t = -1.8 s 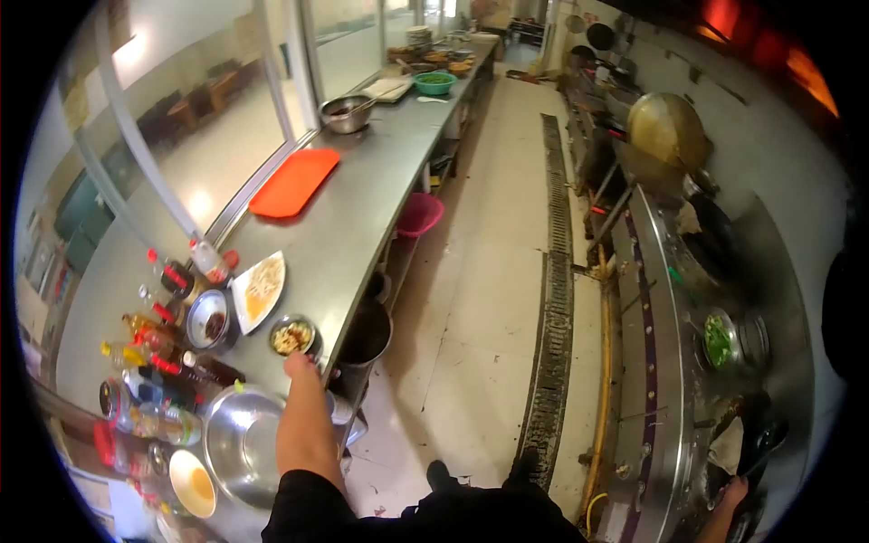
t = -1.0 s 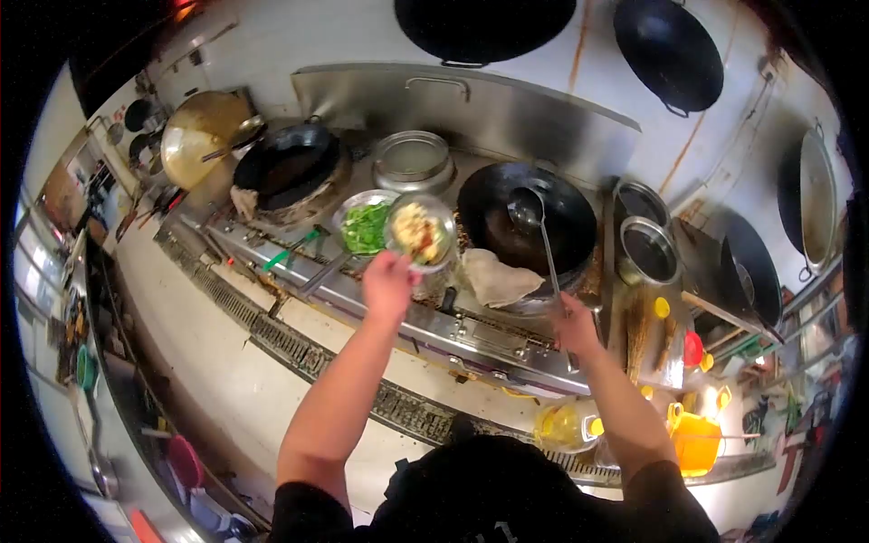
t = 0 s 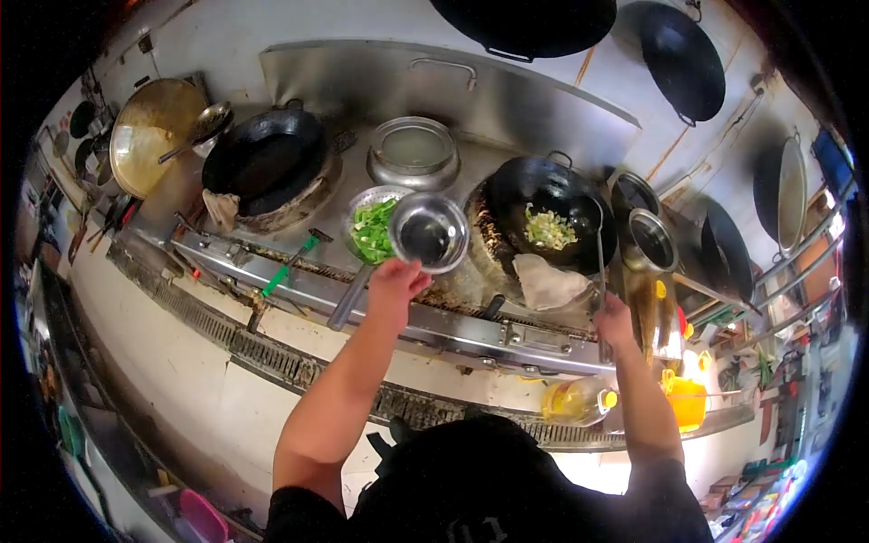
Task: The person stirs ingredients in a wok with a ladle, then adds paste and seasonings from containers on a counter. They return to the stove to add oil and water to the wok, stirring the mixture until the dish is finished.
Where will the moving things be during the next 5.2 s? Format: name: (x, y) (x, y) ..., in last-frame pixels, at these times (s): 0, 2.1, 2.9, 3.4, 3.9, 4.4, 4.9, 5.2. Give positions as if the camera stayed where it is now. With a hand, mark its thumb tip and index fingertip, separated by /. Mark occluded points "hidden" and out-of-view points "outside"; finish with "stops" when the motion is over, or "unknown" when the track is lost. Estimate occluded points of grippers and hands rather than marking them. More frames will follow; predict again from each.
small steel bowl: (428, 232) outside hidden hidden hidden hidden hidden hidden
long steel ladle: (600, 248) hidden (511, 175) (289, 140) (286, 146) (312, 119) (565, 221) (581, 221)
left hand: (418, 262)/(415, 268) outside (279, 474)/(283, 475) (293, 464)/(298, 466) (327, 517)/(323, 520) (251, 464)/(255, 464) (276, 415)/(278, 419) (308, 418)/(309, 419)
right hand: (599, 317)/(600, 296) (517, 326)/(523, 315) (532, 242)/(534, 221) (315, 179)/(316, 163) (298, 178)/(305, 166) (360, 141)/(362, 147) (584, 286)/(591, 269) (604, 274)/(602, 263)

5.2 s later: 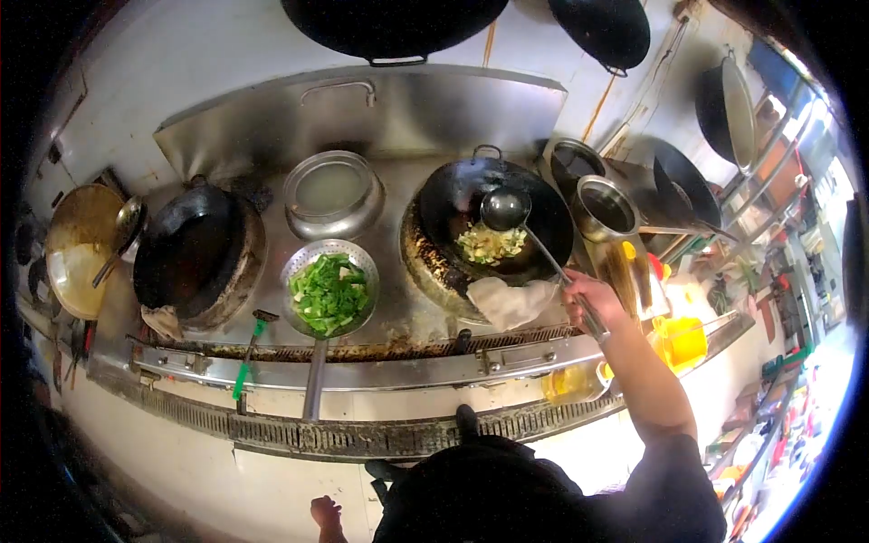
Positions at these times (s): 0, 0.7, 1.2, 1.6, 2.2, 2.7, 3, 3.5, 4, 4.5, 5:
long steel ladle: (530, 235) (568, 211) (511, 257) (523, 245) (516, 232) (518, 234) (536, 234) (542, 237) (541, 233) (558, 236) (543, 225)
left hand: (326, 496)/(327, 496) (362, 472)/(357, 472) (364, 514)/(357, 509) (354, 481)/(353, 482) (356, 498)/(354, 498) (362, 492)/(356, 493) (313, 449)/(320, 448) (329, 401)/(335, 400) (347, 380)/(356, 371) (351, 379)/(363, 371) (353, 378)/(364, 371)
right hand: (571, 290)/(565, 272) (600, 303)/(596, 273) (568, 328)/(560, 300) (561, 312)/(553, 288) (553, 292)/(549, 265) (562, 303)/(552, 280) (549, 300)/(545, 276) (552, 307)/(549, 284) (549, 298)/(550, 273) (570, 315)/(567, 287) (548, 291)/(553, 268)

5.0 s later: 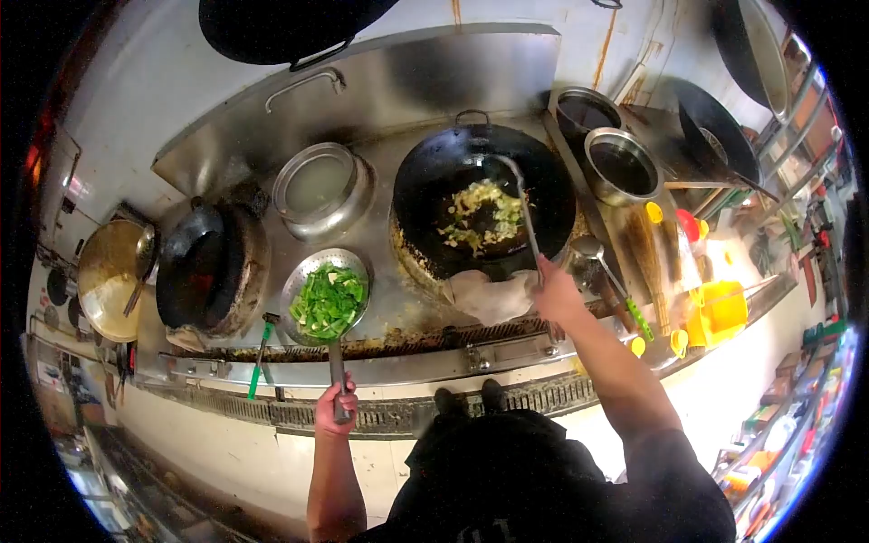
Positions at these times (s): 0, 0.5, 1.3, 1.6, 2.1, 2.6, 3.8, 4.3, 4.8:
long steel ladle: (524, 206) (516, 210) (530, 217) (533, 209) (544, 225) (554, 228) (524, 219) (517, 177) (505, 166)
perforated steel strainer: (326, 296) (320, 296) (326, 298) (328, 297) (327, 297) (325, 297) (448, 165) (452, 161) (454, 153)
chopped green peppers: (327, 300) (319, 300) (328, 303) (331, 302) (330, 303) (327, 301) (501, 208) (518, 209) (518, 209)
left hand: (335, 383)/(346, 375) (332, 389)/(343, 377) (348, 384)/(355, 375) (352, 382)/(359, 374) (354, 381)/(362, 372) (355, 382)/(362, 374) (452, 295)/(437, 280) (449, 294)/(437, 282) (439, 286)/(429, 271)
right hand: (532, 287)/(541, 256) (527, 297)/(532, 265) (572, 342)/(572, 330) (581, 344)/(579, 336) (577, 354)/(580, 346) (578, 355)/(581, 350) (596, 301)/(595, 290) (587, 282)/(580, 240) (581, 296)/(568, 253)

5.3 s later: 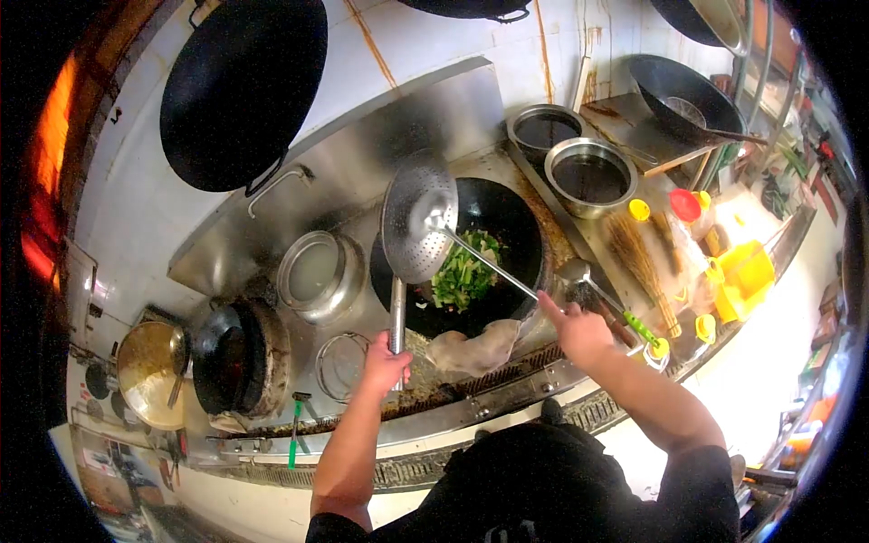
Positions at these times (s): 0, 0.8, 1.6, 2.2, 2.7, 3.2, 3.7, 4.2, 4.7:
long steel ladle: (464, 244) (471, 298) (468, 295) (507, 313) (521, 319) (518, 322) (511, 301) (510, 296) (508, 295)
perforated steel strainer: (418, 217) (309, 333) (332, 364) stops
black wok: (462, 255) (462, 255) (462, 255) (457, 265) (462, 270) (458, 270) (456, 268) (457, 270) (462, 287)
beige cloth: (472, 349) (472, 349) (472, 349) (499, 341) (504, 343) (498, 346) (499, 351) (509, 359) (515, 391)
chopped green peppers: (464, 273) (440, 276) (427, 280) (462, 288) (472, 289) (461, 293) (468, 275) (465, 270) (456, 256)
left hand: (409, 356)/(402, 345) (342, 435)/(341, 426) (419, 396)/(430, 399) (485, 337)/(486, 339) (488, 348)/(490, 348) (476, 343)/(485, 351) (485, 352)/(489, 355) (497, 366)/(494, 365) (510, 391)/(507, 390)
right hand: (570, 329)/(546, 293) (562, 382)/(550, 348) (550, 377)/(544, 340) (622, 350)/(597, 321) (631, 345)/(600, 325) (627, 349)/(598, 321) (622, 339)/(596, 315) (614, 336)/(592, 312) (618, 350)/(596, 322)

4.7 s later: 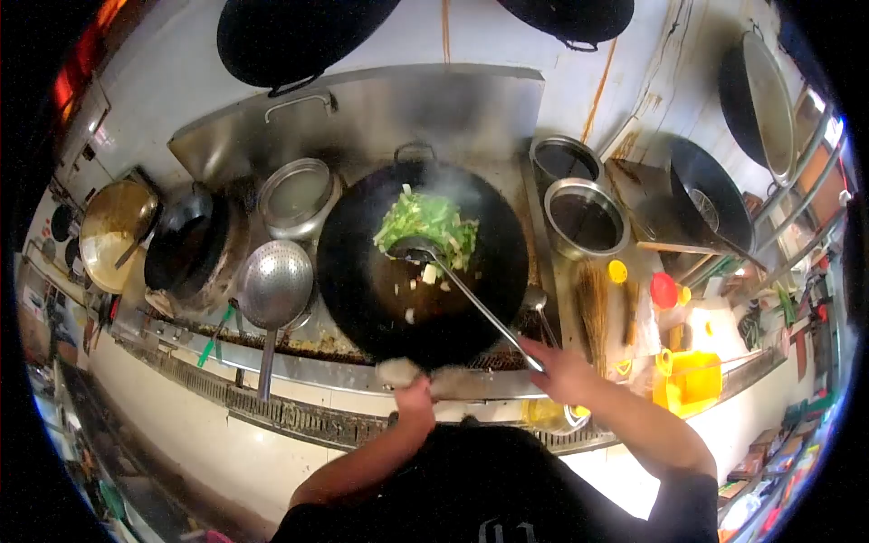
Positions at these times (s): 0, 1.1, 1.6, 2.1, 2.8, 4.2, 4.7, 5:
long steel ladle: (455, 280) (479, 305) outside hidden hidden hidden hidden hidden
black wok: (422, 265) (435, 247) hidden hidden hidden hidden hidden hidden
beige cloth: (426, 377) (422, 313) hidden hidden hidden hidden hidden hidden
chopped green peppers: (426, 228) (427, 263) hidden hidden hidden hidden hidden hidden
left hand: (422, 375)/(420, 373) (407, 297)/(414, 299) outside unknown
right hand: (536, 377)/(527, 342) (444, 458)/(450, 443) outside unknown

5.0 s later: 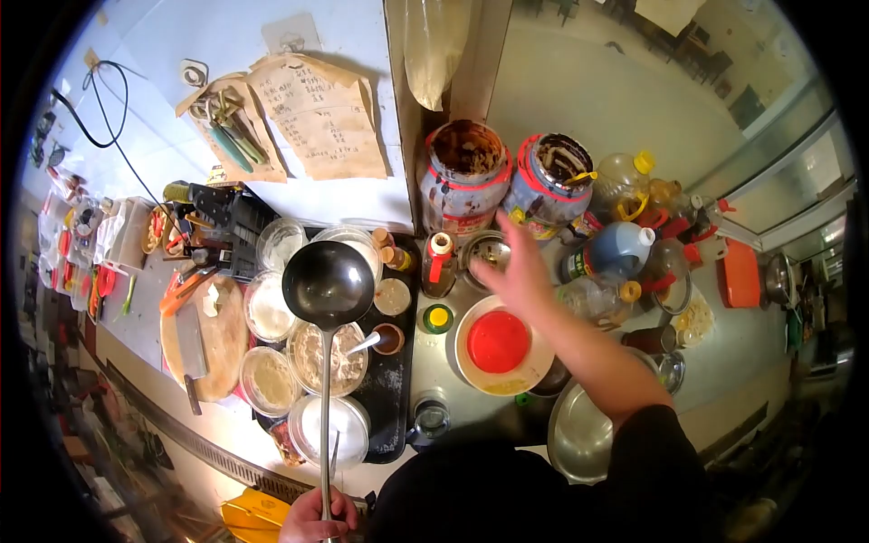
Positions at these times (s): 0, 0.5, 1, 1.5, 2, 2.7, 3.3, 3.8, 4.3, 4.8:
long steel ladle: (326, 337) (322, 324) (345, 314) (350, 315) (349, 319) (338, 337) (326, 342) (334, 338) (338, 333) (345, 328)
large paste jar with red collar: (464, 181) (468, 205) (465, 219) (463, 212) stops
small metal spoon: hidden hidden hidden hidden hidden (495, 264) (518, 262) (488, 239) hidden hidden
left hand: (346, 529)/(337, 512) (341, 513)/(334, 497) (354, 509)/(347, 490) (357, 509)/(353, 489) (360, 512)/(352, 493) (353, 523)/(351, 508) (350, 528)/(343, 511) (351, 523)/(344, 512) (351, 524)/(341, 512) (353, 523)/(347, 507)
right hand: (479, 266)/(500, 220) (487, 248)/(490, 236) (485, 268)/(489, 256) (490, 264)/(491, 251) (500, 356)/(501, 311) (478, 291)/(482, 274) (539, 252)/(535, 255) (520, 256)/(532, 255) (454, 198)/(454, 197) (447, 198)/(450, 192)

